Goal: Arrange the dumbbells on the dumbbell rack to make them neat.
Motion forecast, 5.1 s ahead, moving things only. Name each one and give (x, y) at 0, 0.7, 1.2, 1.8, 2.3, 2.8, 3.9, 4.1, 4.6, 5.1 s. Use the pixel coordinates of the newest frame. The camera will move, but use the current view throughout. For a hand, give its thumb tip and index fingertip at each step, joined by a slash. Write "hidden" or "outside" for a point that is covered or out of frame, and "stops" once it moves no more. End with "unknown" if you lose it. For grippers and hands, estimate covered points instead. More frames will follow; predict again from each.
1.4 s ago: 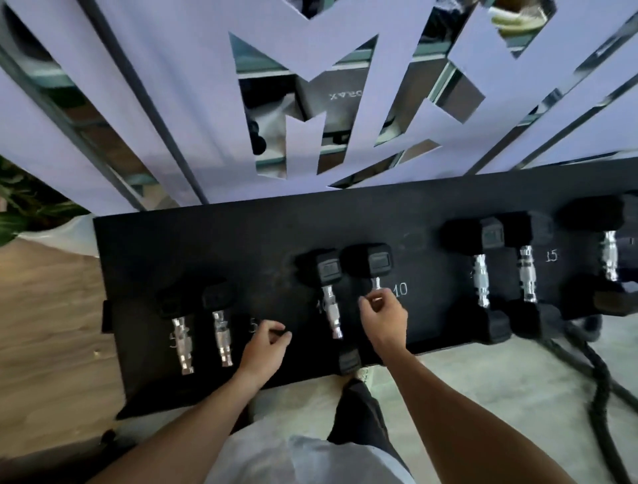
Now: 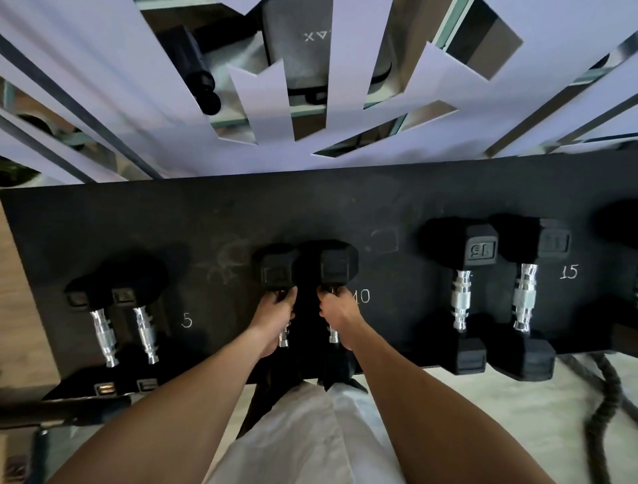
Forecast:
black hex dumbbell marked 15: (461, 299) (461, 299) (461, 299) (461, 299) (461, 299) (462, 298) (446, 303) stops
black hex dumbbell marked 15: (524, 297) (524, 297) (524, 297) (524, 297) (524, 297) (528, 298) (515, 298) (516, 296) (508, 298) (520, 295)
left hand: (295, 287)/(295, 290) (293, 318)/(276, 314) (412, 362)/(404, 365) (510, 386)/(504, 387) (503, 329)/(493, 326) (487, 298)/(458, 285) (464, 268)/(439, 267) (464, 268)/(437, 267) (465, 269)/(445, 272) (474, 278)/(445, 273)
right hand: (319, 291)/(317, 290) (327, 308)/(336, 304) (457, 374)/(452, 372) (587, 411)/(572, 406) (567, 351)/(555, 345) (539, 296)/(540, 290) (494, 273)/(497, 274) (493, 273)/(499, 275) (488, 274)/(488, 276) (498, 279)/(497, 290)

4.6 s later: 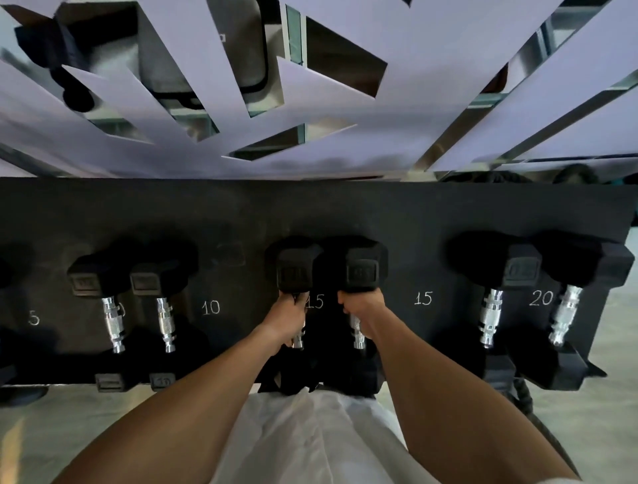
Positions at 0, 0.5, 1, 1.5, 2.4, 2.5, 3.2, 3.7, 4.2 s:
black hex dumbbell marked 20: (490, 317) (490, 317) (490, 317) (490, 317) (490, 317) (492, 317) (469, 315) (466, 317) (473, 315)
black hex dumbbell marked 20: (565, 314) (565, 314) (565, 314) (565, 314) (565, 314) (567, 316) (554, 316) (544, 318) (542, 316)
left hand: (305, 289)/(298, 289) (310, 299)/(298, 290) (309, 299)/(298, 292) (333, 339)/(317, 351) (530, 326)/(495, 319) (535, 318)/(496, 309) (496, 298)/(477, 286) (493, 294)/(474, 283) (502, 291)/(481, 276)
right hand: (339, 294)/(346, 296) (339, 301)/(343, 311) (333, 311)/(339, 310) (364, 330)/(366, 322) (588, 349)/(572, 340) (588, 338)/(581, 332) (550, 292)/(557, 296) (539, 293)/(537, 294) (538, 294)/(533, 292)

